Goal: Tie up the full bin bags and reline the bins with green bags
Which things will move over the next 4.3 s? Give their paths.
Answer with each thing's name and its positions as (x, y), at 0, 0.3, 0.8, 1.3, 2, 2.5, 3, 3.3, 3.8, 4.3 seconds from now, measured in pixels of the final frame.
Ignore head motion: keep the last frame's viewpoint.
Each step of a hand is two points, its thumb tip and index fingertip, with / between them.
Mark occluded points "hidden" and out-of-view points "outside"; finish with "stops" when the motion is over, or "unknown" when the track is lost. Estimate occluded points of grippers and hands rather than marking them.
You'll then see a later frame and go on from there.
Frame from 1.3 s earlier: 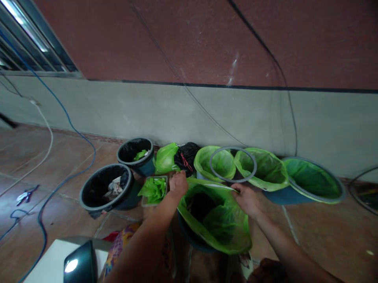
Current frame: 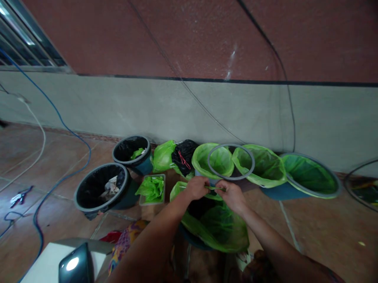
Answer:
green bin bag with white drawstring: (214, 220) (214, 220) (212, 219) (204, 208) (199, 200) (198, 198) (203, 212) (206, 211) (202, 215) (201, 214)
left hand: (209, 191)/(209, 189) (213, 191)/(211, 193) (209, 183)/(211, 188) (197, 157)/(197, 159) (202, 162)/(200, 160) (201, 162)/(200, 161) (204, 162)/(203, 159) (211, 164)/(210, 161) (214, 177)/(217, 180) (212, 184)/(214, 189)
right hand: (216, 189)/(216, 191) (218, 190)/(218, 190) (218, 187)/(218, 183) (228, 221)/(226, 214) (199, 233)/(196, 231) (198, 221)/(197, 223) (212, 195)/(206, 196) (221, 176)/(218, 174) (216, 177)/(216, 183) (229, 174)/(228, 167)

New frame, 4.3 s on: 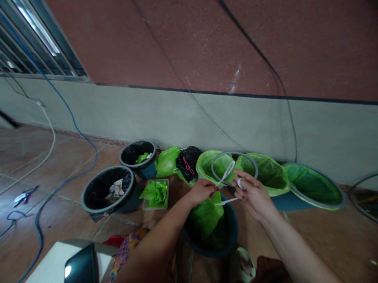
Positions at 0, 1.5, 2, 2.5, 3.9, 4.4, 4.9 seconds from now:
left hand: (218, 189)/(220, 194) (218, 195)/(222, 195) (218, 186)/(221, 188) (209, 184)/(208, 189) (223, 189)/(219, 197) (219, 191)/(215, 201) (227, 200)/(224, 211)
right hand: (235, 179)/(234, 172) (216, 199)/(216, 196) (219, 187)/(218, 189) unknown

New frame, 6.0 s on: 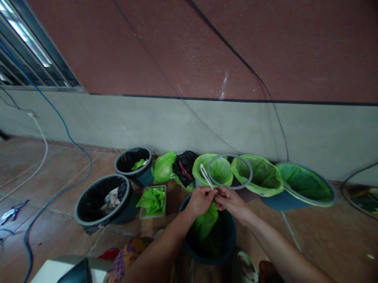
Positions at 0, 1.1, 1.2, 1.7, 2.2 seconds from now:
left hand: (218, 191)/(218, 201) (207, 189)/(208, 195) (207, 190)/(209, 196) (208, 194)/(210, 193) (210, 198)/(211, 195)
right hand: (214, 200)/(211, 195) (212, 199)/(205, 199) (212, 201)/(207, 200) (212, 198)/(213, 199) (213, 197)/(214, 197)

